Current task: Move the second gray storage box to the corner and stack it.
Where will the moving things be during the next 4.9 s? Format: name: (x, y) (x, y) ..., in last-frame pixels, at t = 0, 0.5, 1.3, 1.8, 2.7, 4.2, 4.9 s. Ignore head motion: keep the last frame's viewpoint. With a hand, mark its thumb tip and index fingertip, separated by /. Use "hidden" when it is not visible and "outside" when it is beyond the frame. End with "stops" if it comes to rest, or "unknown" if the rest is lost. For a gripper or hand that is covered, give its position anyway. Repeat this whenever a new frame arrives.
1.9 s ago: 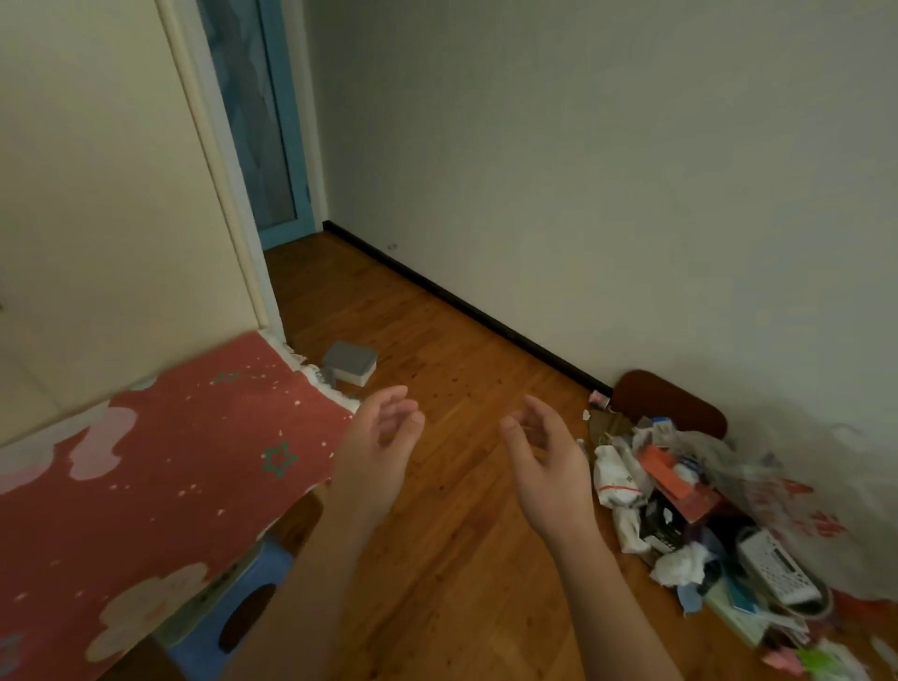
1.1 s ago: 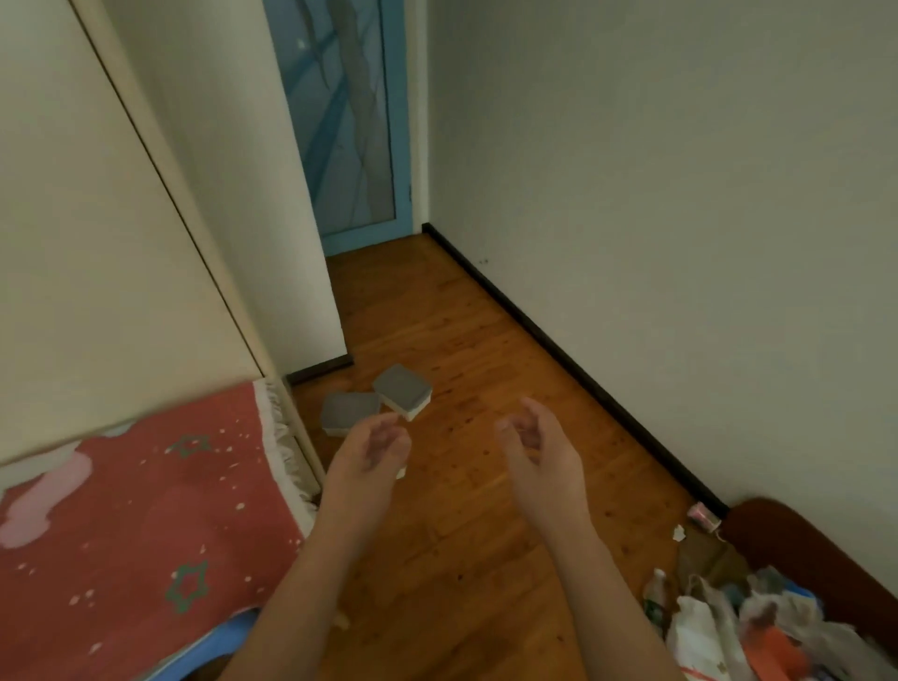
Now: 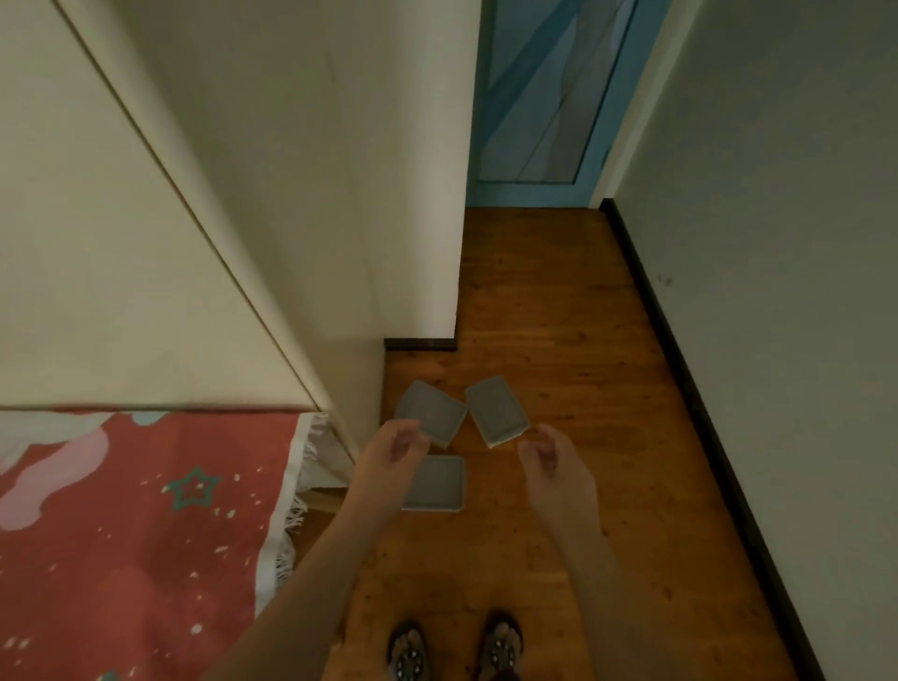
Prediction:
gray-lidded storage box: (434, 483) (434, 483) (434, 483) (431, 481) (441, 451) (243, 560) hidden
left hand: (424, 435)/(423, 425) (417, 420)/(411, 414) (405, 461)/(394, 451) (405, 472)/(390, 463) (415, 445)/(401, 432) (122, 598)/(23, 584) unknown
right hand: (525, 438)/(539, 422) (496, 422)/(505, 409) (459, 459)/(469, 448) (453, 475)/(462, 469) (466, 446)/(475, 430) (337, 433)/(353, 375) outside

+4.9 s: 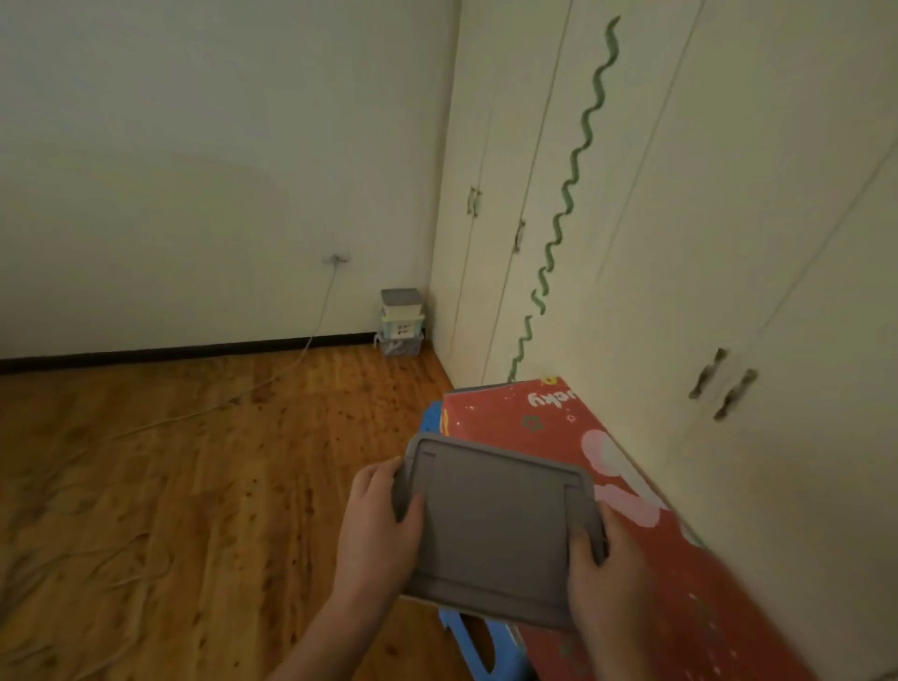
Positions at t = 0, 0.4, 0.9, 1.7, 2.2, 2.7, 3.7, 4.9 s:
gray-lidded storage box: (495, 531) (411, 429) (390, 326) (364, 249) (386, 236) (397, 222) (400, 226) (400, 270)
left hand: (419, 491)/(403, 453) (349, 401)/(333, 375) (347, 312)/(334, 294) (335, 242)/(326, 230) (363, 230)/(353, 223) (377, 216)/(367, 212) (384, 222)/(379, 220) (383, 268)/(381, 265)
right hand: (576, 528)/(597, 499) (477, 415)/(492, 399) (436, 317)/(450, 309) (396, 246)/(405, 241) (409, 233)/(422, 231) (416, 221)/(421, 219) (413, 225)/(418, 222) (411, 271)/(415, 268)

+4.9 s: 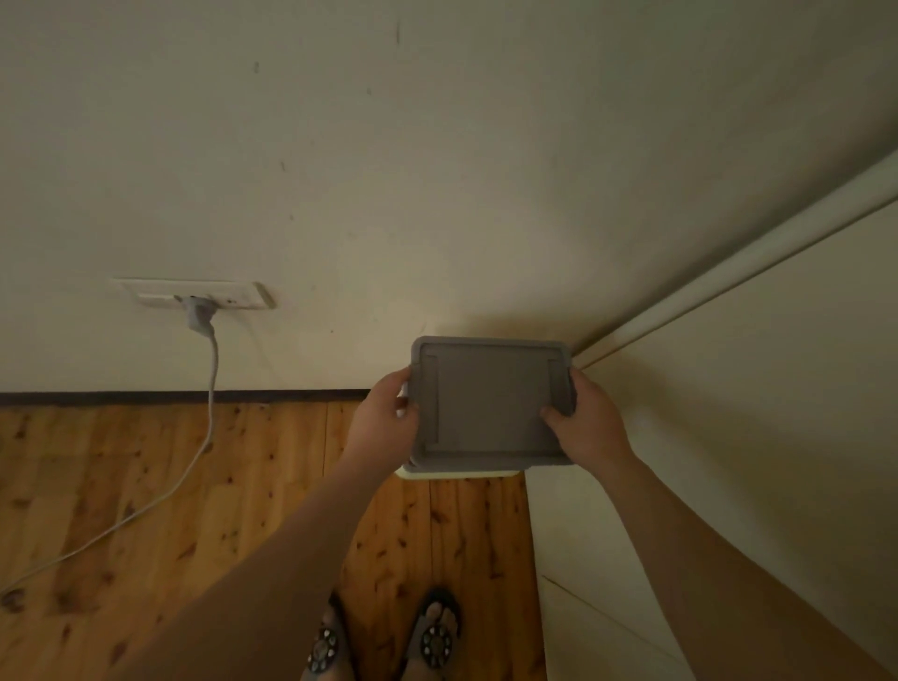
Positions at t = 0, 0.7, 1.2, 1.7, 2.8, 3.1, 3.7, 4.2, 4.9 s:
gray-lidded storage box: (491, 403) (477, 407) (472, 409) (479, 409) (477, 415) (477, 412) (476, 415) (486, 421) (486, 421)
left hand: (415, 402)/(413, 364) (409, 424)/(408, 373) (405, 421)/(403, 371) (412, 423)/(409, 373) (409, 425)/(406, 374) (411, 428)/(405, 376) (415, 421)/(407, 380) (419, 416)/(403, 369) unknown
right hand: (537, 406)/(555, 369) (517, 414)/(543, 373) (513, 415)/(541, 373) (523, 412)/(545, 374) (523, 425)/(546, 381) (523, 416)/(547, 376) (531, 414)/(547, 384) (585, 407)/(596, 396) unknown

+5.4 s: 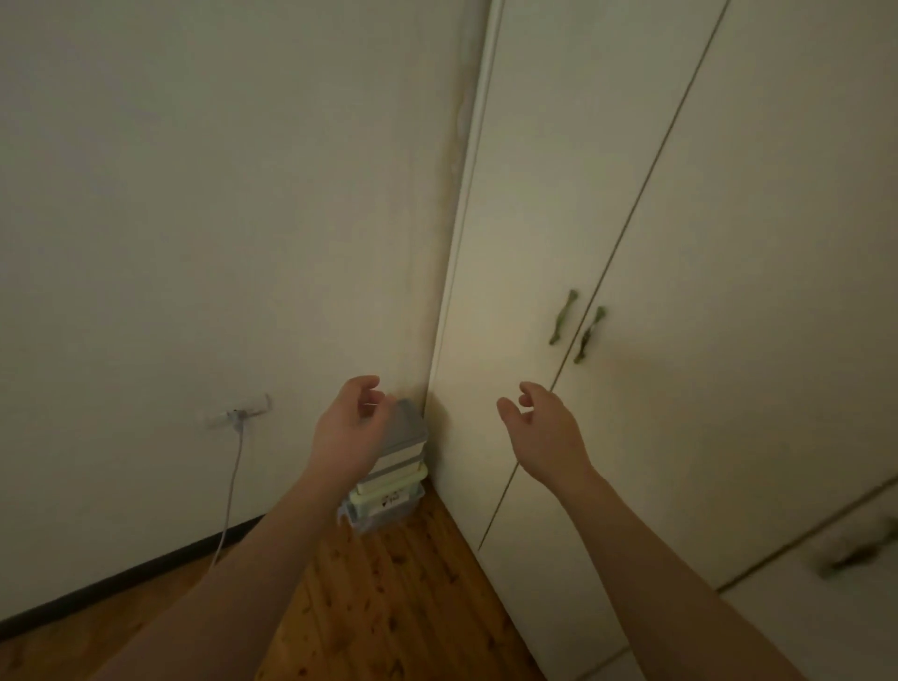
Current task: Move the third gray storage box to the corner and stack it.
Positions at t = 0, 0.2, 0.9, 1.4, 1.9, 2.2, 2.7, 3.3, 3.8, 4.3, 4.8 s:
left hand: (389, 394)/(378, 376) (407, 430)/(394, 404) outside unknown
right hand: (504, 396)/(522, 378) (560, 442)/(576, 415) outside unknown

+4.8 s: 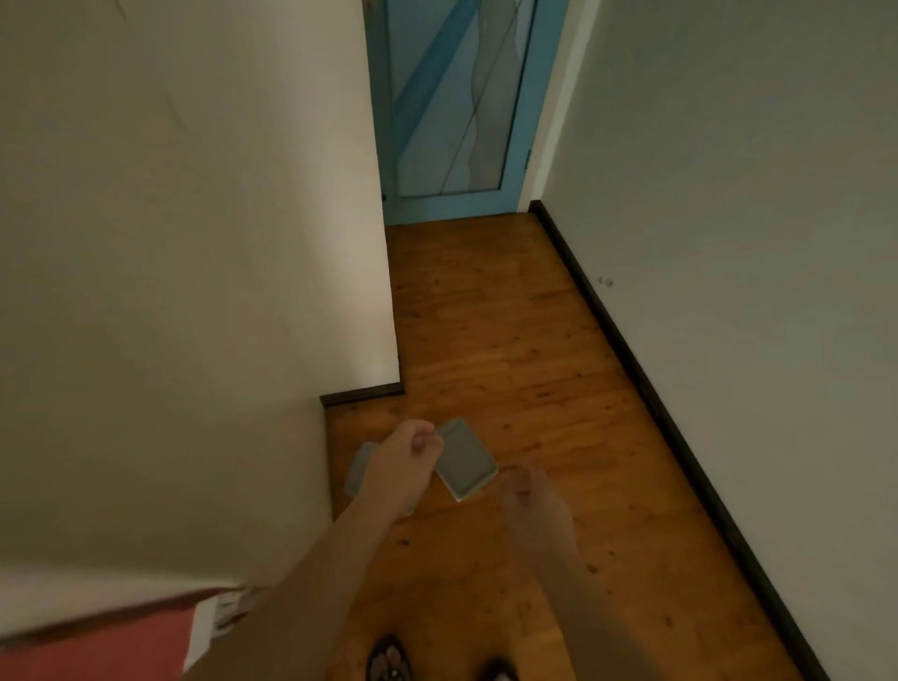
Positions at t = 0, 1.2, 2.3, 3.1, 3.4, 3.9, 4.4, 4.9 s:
gray-lidded storage box: (464, 458) (462, 459) (466, 434) (467, 364) (480, 349) (551, 675) hidden hidden
left hand: (437, 432)/(434, 424) (443, 429)/(434, 421) (439, 410)/(433, 412) (389, 334)/(373, 310) (376, 318)/(347, 280) outside unknown
right hand: (511, 480)/(516, 463) (474, 475)/(489, 473) (491, 451)/(510, 439) (543, 348)/(557, 315) (586, 331)/(606, 283) (809, 633)/(799, 501) unknown

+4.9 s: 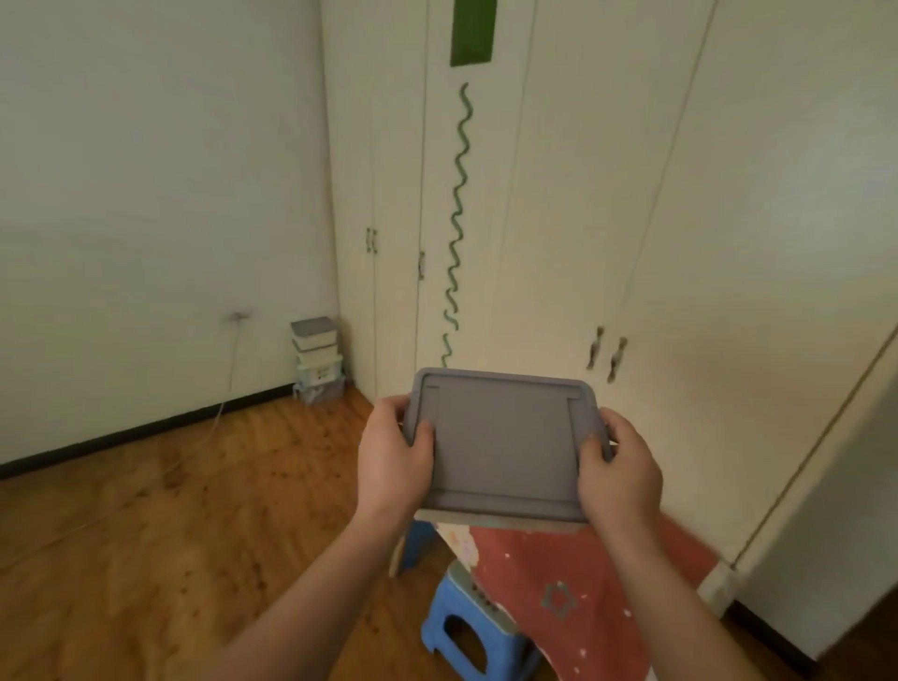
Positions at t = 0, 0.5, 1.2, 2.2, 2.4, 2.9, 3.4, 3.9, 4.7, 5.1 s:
gray-lidded storage box: (504, 447) (364, 373) (308, 319) (292, 262) (298, 251) (296, 249) (293, 251) (299, 264) (303, 300) (304, 308)
left hand: (423, 415)/(410, 393) (300, 361)/(284, 344) (261, 316)/(243, 304) (262, 256)/(252, 248) (267, 245)/(263, 238) (265, 246)/(264, 240) (266, 252)/(266, 247) (278, 265)/(276, 261) (287, 305)/(283, 300) (288, 314)/(283, 309)
right hand: (593, 434)/(597, 407) (427, 350)/(433, 333) (351, 299)/(352, 289) (316, 252)/(326, 246) (319, 244)/(330, 237) (313, 245)/(322, 237) (308, 250)/(312, 244) (314, 264)/(314, 259) (316, 299)/(317, 293) (319, 307)/(320, 300)

